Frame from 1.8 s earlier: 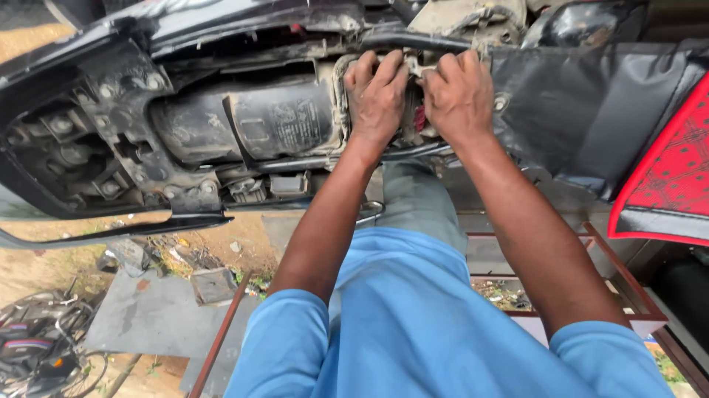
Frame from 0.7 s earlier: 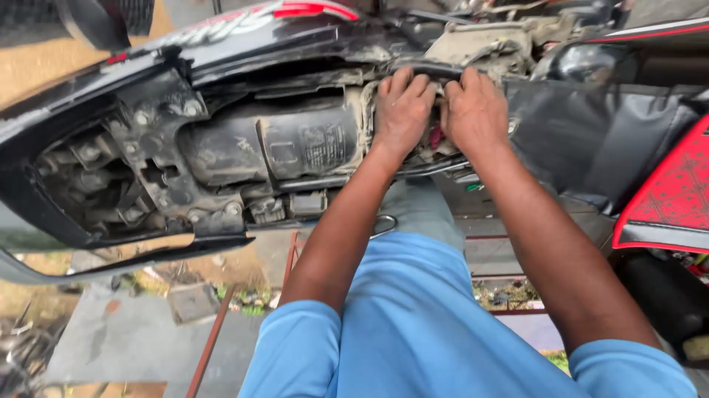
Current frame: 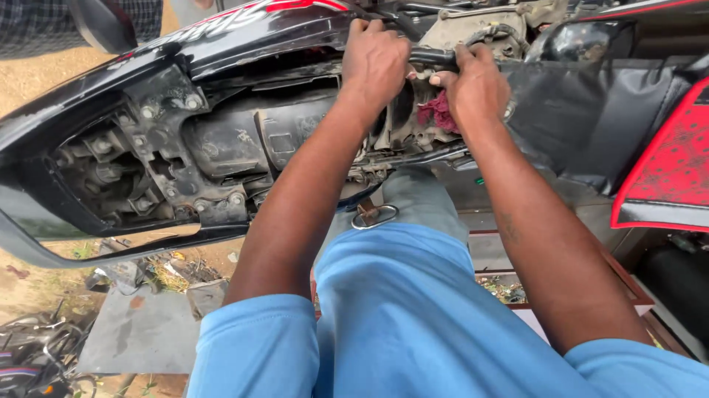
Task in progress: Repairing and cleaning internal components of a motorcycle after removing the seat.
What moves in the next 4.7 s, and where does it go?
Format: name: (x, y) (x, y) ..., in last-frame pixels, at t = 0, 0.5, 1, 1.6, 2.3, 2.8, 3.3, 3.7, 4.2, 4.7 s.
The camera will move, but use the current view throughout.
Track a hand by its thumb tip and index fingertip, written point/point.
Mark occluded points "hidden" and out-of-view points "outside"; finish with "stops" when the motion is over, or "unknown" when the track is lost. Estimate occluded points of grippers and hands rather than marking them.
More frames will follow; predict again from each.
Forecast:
maroon cleaning rag: (436, 112) (453, 145) (442, 163) (432, 181) (451, 193) (407, 79) (269, 226) (92, 245) (213, 295) (327, 322)
left hand: (412, 76)/(396, 63) (403, 111)/(414, 84) (403, 149)/(401, 136) (414, 159)/(413, 144) (416, 159)/(427, 69) (340, 255)/(334, 240) (215, 333)/(198, 333) (174, 341)/(157, 342) (259, 330)/(224, 313) (329, 287)/(330, 245)
right hand: (436, 82)/(462, 49) (461, 105)/(478, 76) (432, 153)/(429, 143) (437, 162)/(435, 155) (448, 144)/(458, 130) (426, 77)/(420, 51) (331, 202)/(310, 196) (205, 193)/(165, 199) (296, 252)/(295, 243) (349, 242)/(346, 234)

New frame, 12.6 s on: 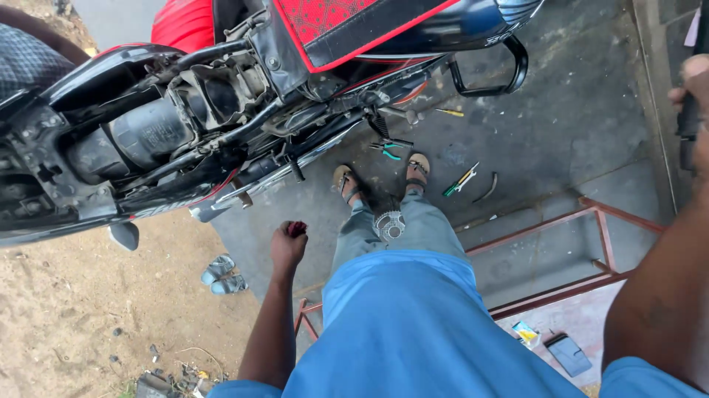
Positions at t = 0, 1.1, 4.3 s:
maroon cleaning rag: (296, 229) (315, 252) (47, 242)
left hand: (301, 235)/(297, 227) (319, 249)/(314, 242) outside/(27, 238)
right hand: (685, 91)/(676, 96) (660, 245)/(707, 264) unknown

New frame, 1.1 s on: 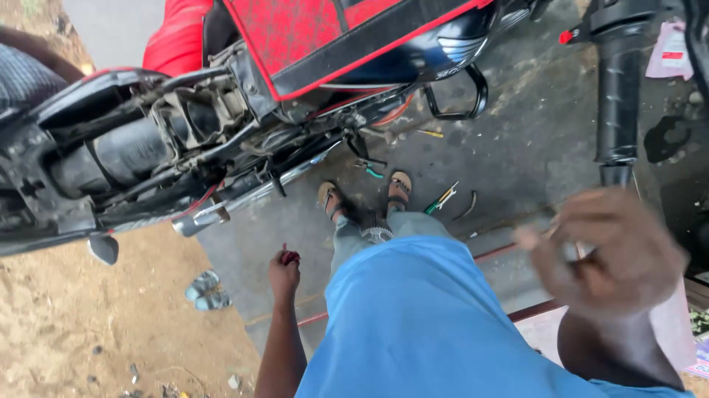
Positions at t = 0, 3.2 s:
maroon cleaning rag: (290, 258) (21, 247)
left hand: (294, 254)/(289, 248) outside/(1, 244)

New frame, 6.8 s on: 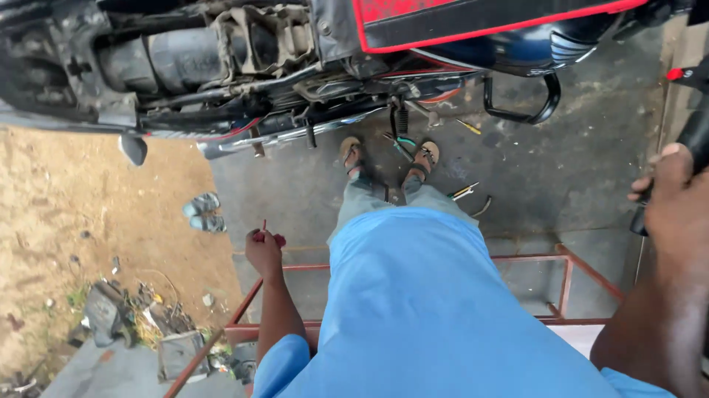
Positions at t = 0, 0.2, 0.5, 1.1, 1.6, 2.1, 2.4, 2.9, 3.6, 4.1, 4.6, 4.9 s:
maroon cleaning rag: (270, 238) (274, 243) (272, 238) (264, 224) (267, 222) (269, 224) (270, 220) stops
left hand: (263, 231)/(259, 232) (266, 234)/(260, 235) (265, 231)/(260, 233) (258, 215)/(253, 214) (260, 213)/(255, 213) (263, 214)/(258, 214) (264, 211)/(259, 211) (265, 208)/(260, 207) (265, 208)/(260, 207) (271, 207)/(266, 207) stops
right hand: (673, 157)/(660, 159) (695, 135)/(672, 126) (691, 158)/(678, 164) (680, 180)/(670, 173) (692, 188)/(675, 182) (685, 189)/(669, 187) (694, 186)/(671, 186) (698, 179)/(666, 182) (696, 183)/(670, 183) outside/(689, 159) stops

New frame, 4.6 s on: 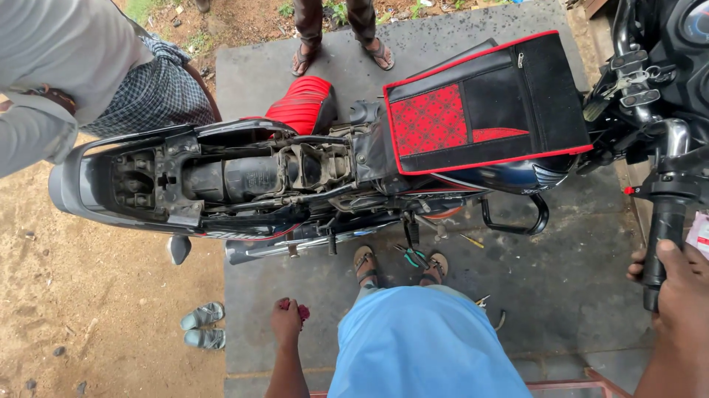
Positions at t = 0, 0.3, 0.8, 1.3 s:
left hand: (293, 300)/(286, 299) (292, 301)/(286, 300) (287, 304)/(282, 304) (282, 309)/(276, 309)
right hand: (664, 248)/(653, 252) (663, 249)/(651, 251) (660, 246)/(650, 245) (652, 269)/(636, 264)

